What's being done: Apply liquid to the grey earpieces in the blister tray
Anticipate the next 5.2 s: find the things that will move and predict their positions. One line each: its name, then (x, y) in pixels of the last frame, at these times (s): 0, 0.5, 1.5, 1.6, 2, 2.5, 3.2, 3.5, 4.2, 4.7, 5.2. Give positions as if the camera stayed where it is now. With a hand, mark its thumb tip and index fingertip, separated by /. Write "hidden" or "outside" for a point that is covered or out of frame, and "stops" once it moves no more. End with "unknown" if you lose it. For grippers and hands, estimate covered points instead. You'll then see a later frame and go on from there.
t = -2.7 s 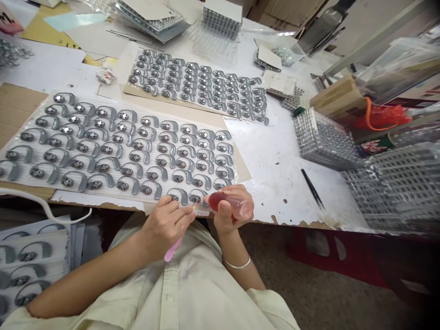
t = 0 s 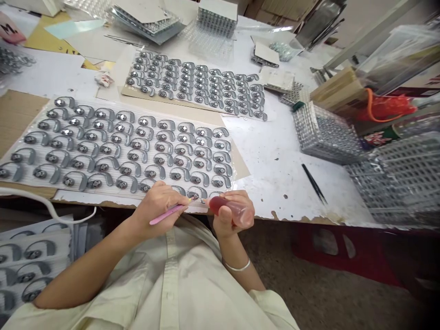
syringe of red liquid: (228, 209) (227, 210) (226, 208) (225, 208) (223, 208) (222, 208) (280, 189) (284, 194) (251, 198) stops
pink pointed applicator stick: (170, 213) (168, 210) (168, 209) (168, 209) (168, 205) (168, 201) (166, 213) (200, 240) (212, 246) stops
left hand: (184, 203)/(191, 206) (184, 202)/(189, 206) (184, 202)/(188, 206) (184, 202)/(188, 205) (184, 201)/(188, 205) (184, 198)/(187, 202) (186, 205)/(191, 202) (211, 220)/(220, 221) (221, 221)/(219, 222) stops
right hand: (221, 207)/(227, 201) (219, 209)/(225, 202) (222, 209)/(224, 202) (219, 208)/(223, 200) (216, 208)/(222, 199) (213, 209)/(220, 200) (302, 184)/(282, 179) (291, 191)/(273, 180) (243, 199)/(241, 190) (239, 199)/(239, 190) (242, 203)/(240, 192)

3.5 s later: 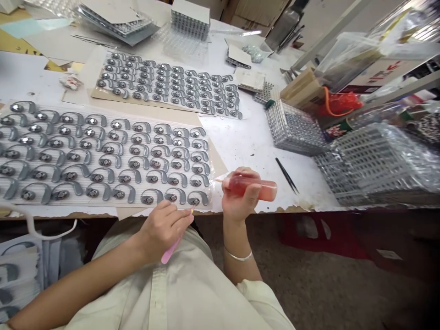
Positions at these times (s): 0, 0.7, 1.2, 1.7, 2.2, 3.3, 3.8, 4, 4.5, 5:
syringe of red liquid: (251, 188) (221, 195) (220, 195) (221, 197) (221, 198) (225, 202) (232, 207) (231, 207) (230, 208) (231, 213)
pink pointed applicator stick: (175, 241) (187, 246) (187, 246) (187, 246) (187, 245) (187, 246) (185, 245) stops
left hand: (187, 220)/(194, 220) (196, 220)/(196, 221) stops
right hand: (255, 184)/(242, 175) (213, 196)/(213, 187) (211, 196)/(212, 188) (213, 201)/(212, 190) (212, 201)/(213, 190) (215, 203)/(217, 192) (231, 209)/(229, 197) (228, 205)/(227, 197) (224, 207)/(227, 197) (224, 214)/(228, 202)

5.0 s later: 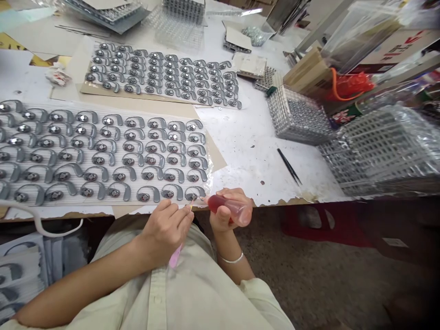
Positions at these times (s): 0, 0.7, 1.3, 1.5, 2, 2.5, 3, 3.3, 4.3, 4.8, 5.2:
syringe of red liquid: (228, 208) (228, 212) (227, 212) (226, 212) (224, 211) (227, 212) (224, 209) (222, 210) (254, 186) (249, 161) (238, 164)
pink pointed applicator stick: (180, 242) (174, 236) (170, 227) (168, 223) (166, 220) (166, 218) (165, 215) (164, 215) (155, 215) (176, 211) (181, 209)
left hand: (189, 215)/(192, 217) (186, 212)/(192, 215) (185, 210)/(189, 212) (186, 209)/(188, 211) (185, 208)/(188, 209) (183, 207)/(186, 208) (181, 206)/(185, 208) (182, 205)/(185, 208) (176, 206)/(178, 203) (186, 192)/(193, 190) (187, 193)/(195, 192)
right hand: (221, 209)/(226, 197) (220, 214)/(227, 202) (220, 214)/(226, 202) (220, 214)/(223, 202) (217, 215)/(221, 201) (222, 216)/(224, 202) (218, 213)/(221, 200) (215, 214)/(219, 200) (279, 176)/(256, 181) (266, 149)/(248, 149) (235, 158)/(231, 158)

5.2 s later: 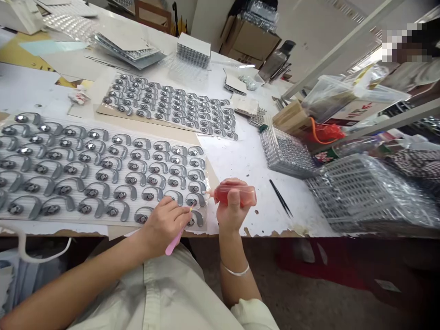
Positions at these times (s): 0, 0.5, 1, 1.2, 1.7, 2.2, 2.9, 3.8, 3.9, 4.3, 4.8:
syringe of red liquid: (234, 195) (218, 198) (214, 199) (214, 199) (215, 199) (216, 199) (221, 200) (222, 200) (222, 200) (223, 202) (223, 204)
right hand: (232, 189)/(228, 188) (213, 195)/(211, 193) (206, 195)/(207, 193) (207, 195)/(208, 192) (207, 196)/(208, 193) (209, 194)/(210, 193) (214, 195)/(213, 196) (213, 193)/(214, 196) (214, 193)/(214, 197) (214, 194)/(215, 197) (214, 197)/(215, 199)

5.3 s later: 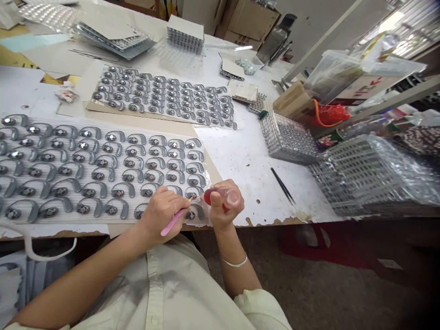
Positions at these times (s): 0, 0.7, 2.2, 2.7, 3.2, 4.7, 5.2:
syringe of red liquid: (221, 197) (220, 197) (217, 197) (216, 197) (219, 197) (234, 190) (223, 196)
pink pointed applicator stick: (175, 219) (171, 210) (171, 209) (170, 209) (170, 209) (126, 260) (150, 225)
left hand: (187, 206)/(191, 208) (185, 203)/(186, 205) (185, 203)/(187, 203) (185, 203)/(186, 204) (185, 204)/(186, 204) (148, 229)/(152, 233) (156, 219)/(164, 219)
right hand: (212, 191)/(213, 194) (211, 192)/(211, 194) (211, 193)/(210, 192) (208, 192)/(208, 191) (214, 191)/(212, 191) (241, 185)/(232, 184) (234, 193)/(216, 188)

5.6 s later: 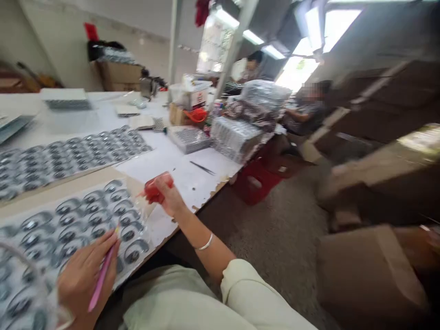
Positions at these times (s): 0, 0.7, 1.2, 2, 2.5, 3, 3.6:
syringe of red liquid: (158, 188) (138, 196) (137, 202) (132, 205) stops
pink pointed applicator stick: (103, 272) (123, 258) stops
left hand: (119, 246)/(119, 236) (123, 239)/(126, 230) (123, 234)/(128, 233) (120, 236)/(127, 235) stops
right hand: (160, 178)/(151, 186) (129, 195)/(134, 194) (126, 205)/(130, 203) (122, 207)/(127, 207) (125, 206)/(129, 206) (126, 206)/(130, 206) (123, 207)/(127, 208)

